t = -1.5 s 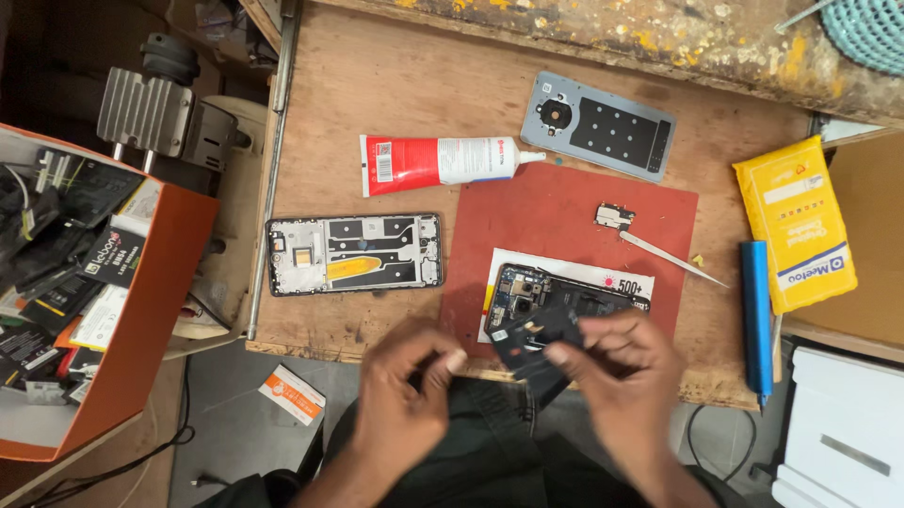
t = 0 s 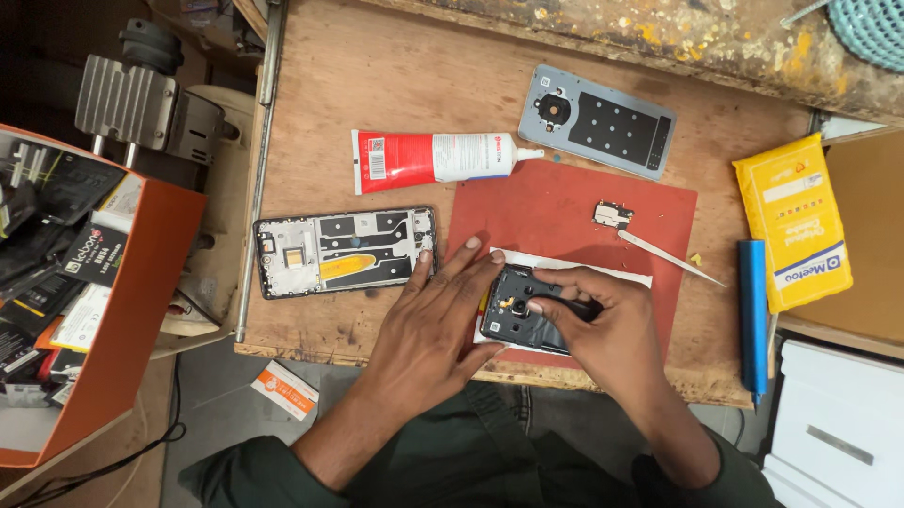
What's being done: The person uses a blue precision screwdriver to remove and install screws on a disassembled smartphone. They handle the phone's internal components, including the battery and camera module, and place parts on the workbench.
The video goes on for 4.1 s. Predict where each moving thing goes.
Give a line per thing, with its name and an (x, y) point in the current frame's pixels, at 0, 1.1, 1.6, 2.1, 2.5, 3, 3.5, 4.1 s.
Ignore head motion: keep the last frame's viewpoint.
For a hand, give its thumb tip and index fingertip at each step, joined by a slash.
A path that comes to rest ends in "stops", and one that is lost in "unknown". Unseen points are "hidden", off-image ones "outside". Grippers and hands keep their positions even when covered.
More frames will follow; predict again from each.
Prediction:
left hand: (501, 352)/(495, 258) (501, 342)/(501, 308) (495, 335)/(502, 310) (498, 334)/(502, 306) (499, 336)/(502, 307) (494, 345)/(503, 312) (488, 346)/(502, 316) (499, 338)/(497, 318)
right hand: (533, 305)/(536, 276) (528, 284)/(544, 279) (525, 290)/(538, 273) (529, 319)/(539, 274) (526, 333)/(537, 275) (533, 340)/(533, 275) (536, 315)/(542, 282) (540, 317)/(545, 292)

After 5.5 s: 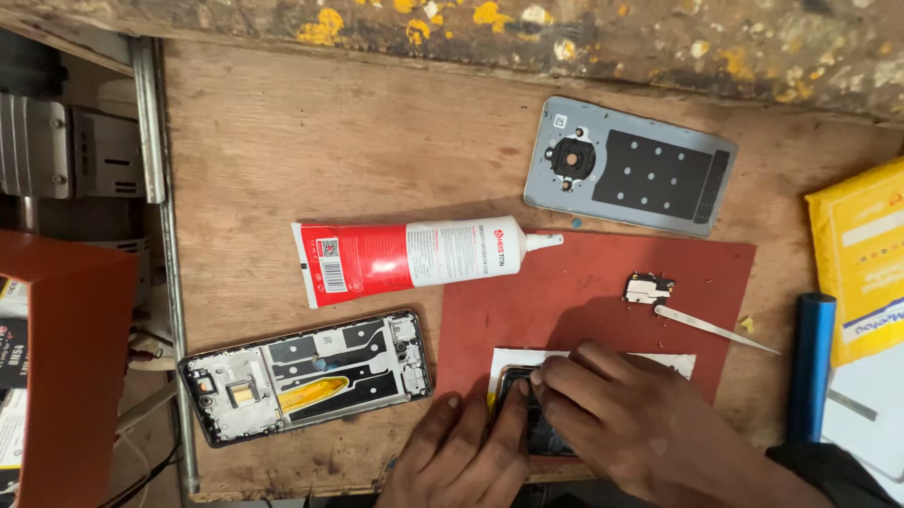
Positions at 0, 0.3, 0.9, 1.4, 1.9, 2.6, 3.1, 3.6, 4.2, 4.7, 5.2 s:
black motherboard cover with graphite film: (535, 421) (545, 415) (549, 418) (540, 411) (538, 383) (534, 355) stops
blue precision screwdriver: (809, 374) (809, 374) (809, 374) (809, 374) (809, 374) (809, 374) (825, 349) (902, 400) outside (835, 489) outside
left hand: (519, 432)/(500, 437) (514, 432)/(502, 431) (518, 437)/(502, 431) (510, 442)/(496, 436) (490, 446)/(510, 403) (502, 460)/(526, 414) (633, 350)/(622, 340) (627, 323)/(638, 316) (512, 452)/(495, 438) (538, 452)/(526, 435) (548, 447)/(539, 436)
right hand: (567, 431)/(549, 392) (543, 375)/(546, 370) (532, 380)/(550, 392) (548, 385)/(570, 383) (555, 395)/(573, 352) (692, 397)/(710, 376) (806, 382)/(850, 354) (886, 421)/(901, 382) (714, 472)/outside (764, 493)/outside (723, 485)/outside

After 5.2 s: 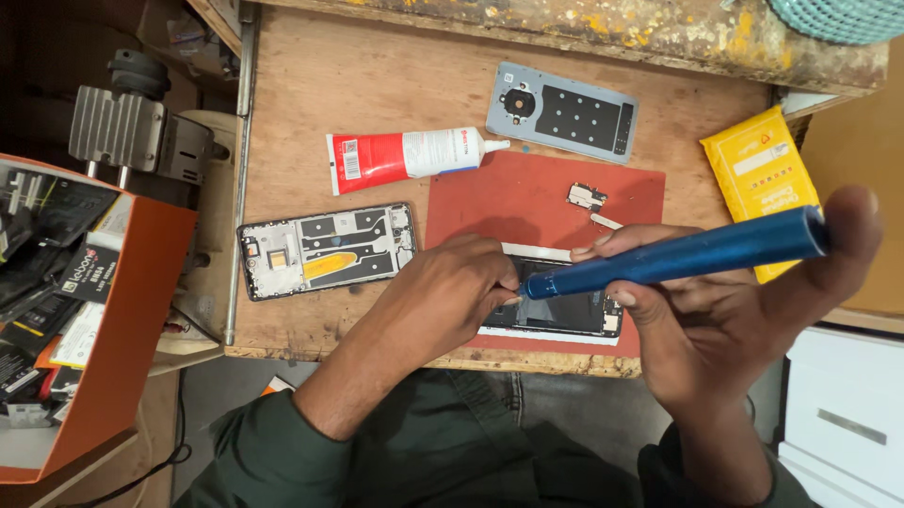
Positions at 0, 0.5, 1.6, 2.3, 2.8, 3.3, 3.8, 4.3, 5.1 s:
blue precision screwdriver: (672, 258) (654, 238) (713, 229) (714, 227) (708, 228) (651, 229) (603, 273) (571, 304) (674, 247)
left hand: (510, 297)/(503, 287) (479, 243)/(476, 230) (531, 269)/(526, 261) (532, 270)/(523, 262) (531, 272)/(520, 266) (505, 238)/(498, 229) (528, 216)/(538, 197) (626, 194)/(628, 186) (511, 245)/(488, 243)
right hand: (623, 278)/(844, 240) (611, 252)/(766, 208) (669, 248)/(865, 222) (672, 249)/(876, 225) (663, 246)/(862, 210) (613, 241)/(764, 188) (558, 285)/(660, 249) (547, 324)/(575, 305) (635, 260)/(794, 223)

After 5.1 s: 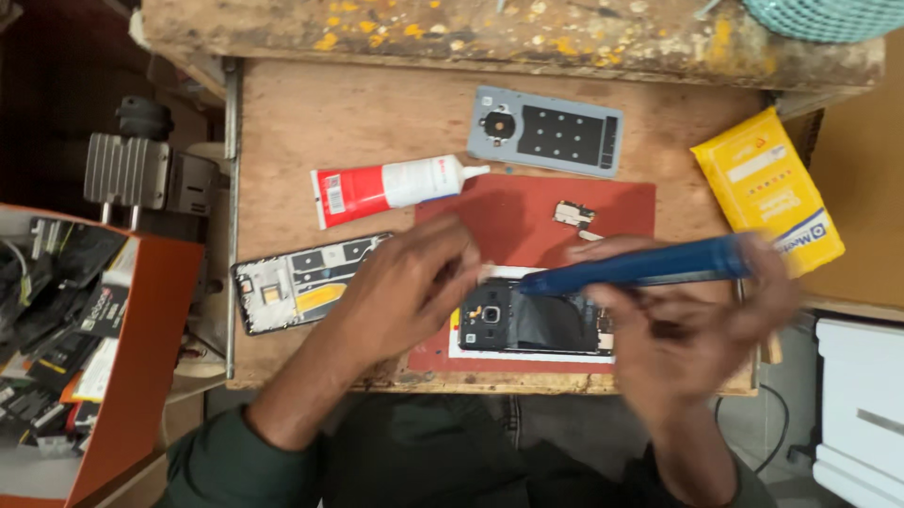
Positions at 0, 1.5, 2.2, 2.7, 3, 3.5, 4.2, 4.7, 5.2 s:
blue precision screwdriver: (636, 270) (592, 332) (572, 349) (557, 406) (548, 413) (546, 418) (655, 289) (535, 412) (538, 386)
left hand: (480, 271)/(458, 270) (472, 313)/(470, 290) (470, 309)/(465, 282) (489, 289)/(490, 269) (555, 256)/(560, 252) (565, 262)/(565, 257) (450, 323)/(445, 312) (453, 357)/(467, 370) (466, 361)/(478, 372)
right hand: (603, 281)/(745, 246) (575, 347)/(661, 299) (564, 365)/(631, 329) (611, 438)/(535, 378) (560, 445)/(522, 383) (555, 453)/(532, 393) (619, 314)/(765, 227) (478, 371)/(480, 349) (477, 375)/(478, 358)

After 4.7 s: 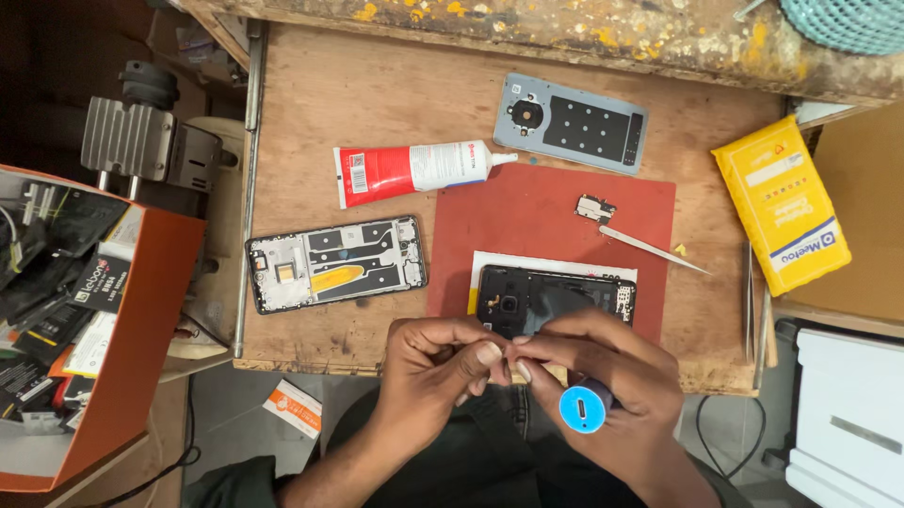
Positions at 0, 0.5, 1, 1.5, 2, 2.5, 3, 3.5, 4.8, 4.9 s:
blue precision screwdriver: (585, 399) (584, 375) (603, 362) (602, 371) (603, 413) (628, 503) outside outside (590, 358) (587, 358)
left hand: (494, 344)/(506, 358) (505, 349)/(515, 361) (519, 365)/(523, 346) (523, 381)/(520, 368) (529, 452)/(525, 446) outside outside outside/(514, 497) (430, 391)/(429, 356) (425, 392)/(426, 352)
right hand: (524, 358)/(530, 336) (519, 363)/(524, 345) (540, 354)/(540, 344) (537, 365)/(539, 352) (550, 411)/(552, 409) (577, 471)/(565, 463) outside/(589, 443) outside (552, 343)/(677, 312) (548, 341)/(670, 310)

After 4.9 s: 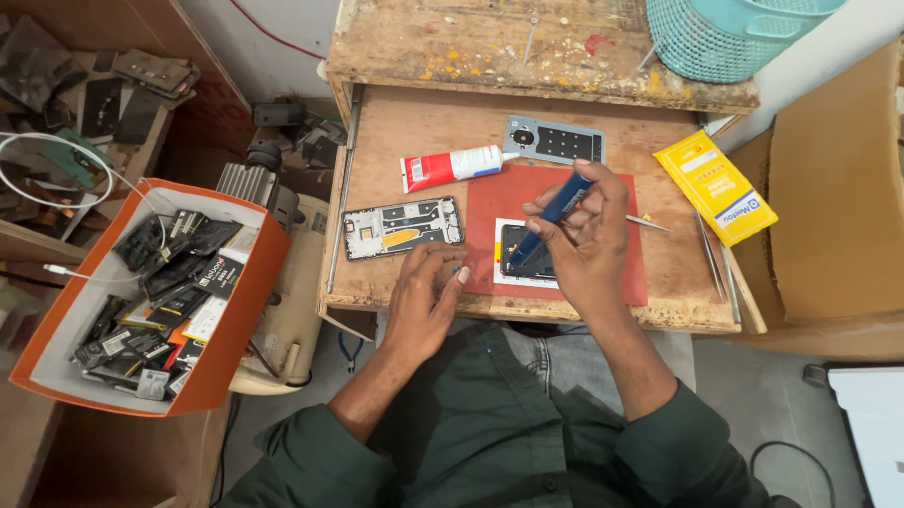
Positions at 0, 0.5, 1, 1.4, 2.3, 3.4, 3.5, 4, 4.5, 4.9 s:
blue precision screwdriver: (551, 216) (535, 229) (538, 235) (638, 178) (634, 152) (591, 164) (587, 165) (568, 168) (559, 168) (541, 174)
left hand: (460, 275)/(460, 254) (472, 285)/(469, 258) (488, 301)/(493, 255) (500, 301)/(509, 255) (521, 226)/(520, 206) (514, 222)/(502, 219) (514, 223)/(502, 219) (470, 199)/(471, 201) (473, 208)/(474, 210) (490, 231)/(488, 222)
right hand: (531, 220)/(579, 165) (515, 235)/(557, 181) (515, 245)/(556, 195) (612, 192)/(705, 139) (623, 159)/(701, 117) (578, 171)/(650, 129) (576, 174)/(643, 129) (558, 183)/(610, 134) (549, 183)/(596, 135) (529, 191)/(563, 141)

